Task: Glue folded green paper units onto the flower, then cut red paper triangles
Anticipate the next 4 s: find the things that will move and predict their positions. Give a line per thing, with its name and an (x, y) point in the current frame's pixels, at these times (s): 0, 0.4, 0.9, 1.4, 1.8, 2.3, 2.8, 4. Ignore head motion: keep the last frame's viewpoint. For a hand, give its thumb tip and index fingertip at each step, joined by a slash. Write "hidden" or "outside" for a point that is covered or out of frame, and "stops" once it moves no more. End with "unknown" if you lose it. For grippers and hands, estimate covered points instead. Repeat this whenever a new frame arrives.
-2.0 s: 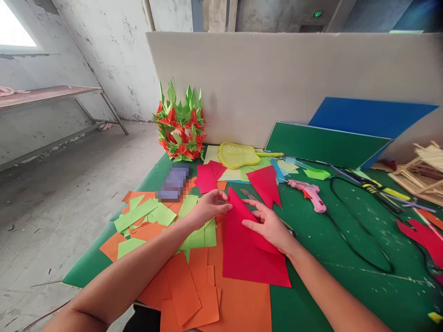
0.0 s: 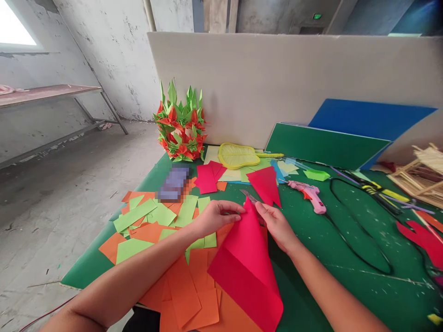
red paper sheet folded into a triangle: (249, 261) (248, 263) (248, 263) (248, 264) (247, 264) (249, 266) (247, 269) (239, 234)
left hand: (242, 217)/(246, 213) (241, 222)/(248, 224) (245, 224)/(249, 224) (245, 225)/(251, 223) (243, 224)/(255, 223) (244, 227)/(257, 222) (242, 229)/(260, 226) (225, 203)/(230, 199)
right hand: (255, 204)/(244, 202) (249, 210)/(247, 212) (249, 211)/(250, 214) (253, 207)/(251, 210) (252, 209)/(253, 213) (253, 207)/(250, 208) (255, 206)/(255, 215) (237, 235)/(226, 226)

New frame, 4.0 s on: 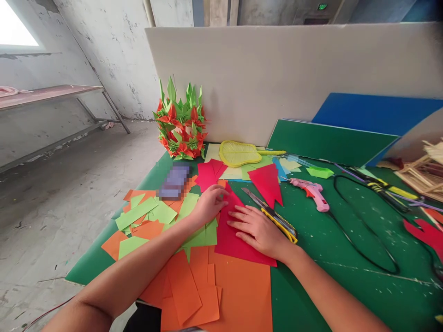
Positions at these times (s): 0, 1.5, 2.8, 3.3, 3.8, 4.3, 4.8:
left hand: (225, 201)/(230, 197) (225, 206)/(230, 202) (231, 206)/(233, 193) (230, 206)/(232, 193) (229, 204)/(233, 193) (228, 205)/(237, 195) (232, 208)/(248, 203)
right hand: (237, 233)/(226, 224) (238, 234)/(226, 223) (238, 202)/(233, 193) (253, 213)/(244, 209) (273, 229)/(273, 239) (275, 227)/(279, 237) (258, 221)/(261, 223)

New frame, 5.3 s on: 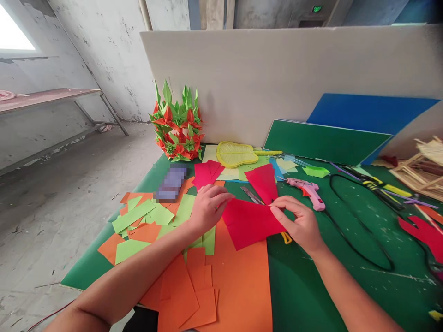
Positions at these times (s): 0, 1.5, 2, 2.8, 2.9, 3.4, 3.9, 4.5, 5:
red paper sheet folded into a triangle: (248, 221) (232, 218) (233, 214) (238, 211) stops
left hand: (228, 197)/(233, 198) (229, 207)/(235, 210) (225, 222)/(234, 208) (230, 218)/(235, 215) stops
right hand: (274, 207)/(272, 211) (249, 224)/(245, 221) (246, 217)/(248, 216) (258, 215)/(251, 216) (264, 218)/(254, 222) (265, 223)/(250, 225) (265, 223)/(249, 224) (262, 225)/(246, 227) (249, 233)/(232, 229)

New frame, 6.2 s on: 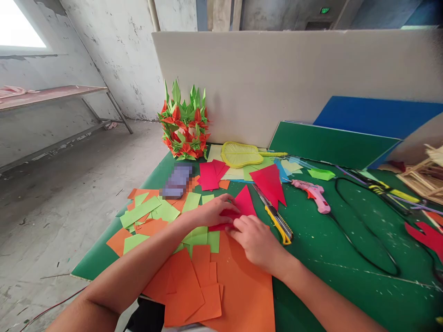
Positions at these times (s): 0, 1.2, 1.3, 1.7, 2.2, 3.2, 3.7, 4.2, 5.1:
yellow and black utility knife: (276, 217) (274, 207) (277, 215) (275, 218) (276, 218) (274, 221) (274, 219) (272, 221) (267, 221)
left hand: (232, 220)/(241, 214) (237, 227)/(238, 209) (235, 226)/(238, 207) (234, 223)/(238, 213) (235, 219)/(241, 210) (229, 210)/(242, 211) (231, 210)/(243, 210) (226, 208)/(241, 210) (222, 210)/(241, 212)
right hand: (240, 236)/(228, 232) (283, 215)/(273, 203) (281, 219)/(267, 208) (269, 218)/(260, 208) (272, 218)/(261, 209) (274, 222)/(262, 213) (271, 220)/(260, 211) (272, 223)/(260, 214) (263, 222)/(252, 213)

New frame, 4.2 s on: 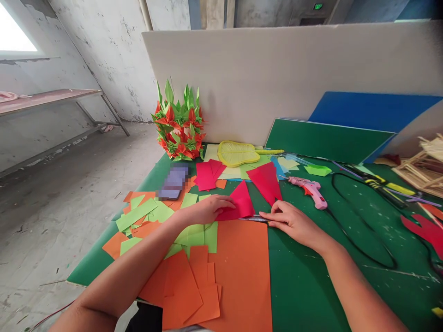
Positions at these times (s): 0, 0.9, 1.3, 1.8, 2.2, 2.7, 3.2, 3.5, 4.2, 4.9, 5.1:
red paper sheet folded into a triangle: (239, 203) (239, 203) (240, 203) (240, 202) (240, 201) (239, 202) (238, 201) (239, 202) (236, 197) (229, 209) (229, 209)
yellow and black utility knife: (269, 219) (264, 220) (260, 221) (254, 222) (250, 222) (248, 223) (235, 228) (251, 222) (267, 207) (281, 222) (281, 222)
red paper offcut strip: hidden hidden hidden hidden hidden hidden hidden hidden (232, 205) (203, 184) (207, 180)
left hand: (223, 208)/(239, 210) (219, 210)/(238, 212) (219, 209)/(238, 212) (223, 211)/(237, 215) (222, 210)/(235, 216) (225, 212)/(236, 217) (222, 211)/(238, 214) (228, 216)/(237, 210) (230, 218)/(235, 190) (206, 179)/(199, 170) (207, 179)/(205, 176)
right hand: (269, 221)/(257, 213) (261, 221)/(249, 213) (258, 221)/(247, 213) (251, 222)/(240, 214) (246, 223)/(237, 214) (248, 225)/(237, 218) (236, 231)/(227, 224) (255, 225)/(243, 218) (267, 212)/(263, 199) (247, 216)/(237, 214) (244, 212)/(236, 204)

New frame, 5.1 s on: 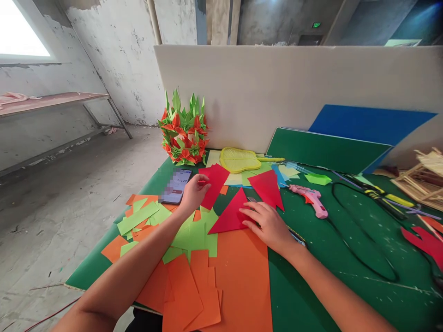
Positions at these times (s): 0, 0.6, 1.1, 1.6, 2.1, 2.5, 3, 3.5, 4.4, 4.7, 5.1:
red paper sheet folded into a triangle: (231, 215) (234, 198) (270, 177) (276, 180) stops
red paper offcut strip: (213, 186) (210, 178) (213, 175) (203, 168) stops
left hand: (210, 184)/(208, 181) (215, 190)/(212, 176) (219, 189)/(218, 173) (229, 189)/(229, 181) (226, 179)/(231, 175) (225, 177)/(230, 177) (231, 186)/(232, 177) (231, 185)/(233, 176) (227, 181)/(237, 185) (211, 203)/(223, 203) (180, 246)/(185, 214)
right hand: (245, 219)/(238, 210) (249, 193)/(240, 188) (274, 183)/(272, 177) (249, 192)/(245, 182) (248, 181)/(243, 180) (244, 182)/(241, 183) (245, 176)/(245, 181) (244, 184)/(244, 183) (241, 184)/(239, 187) (247, 211)/(243, 214) (246, 259)/(237, 235)

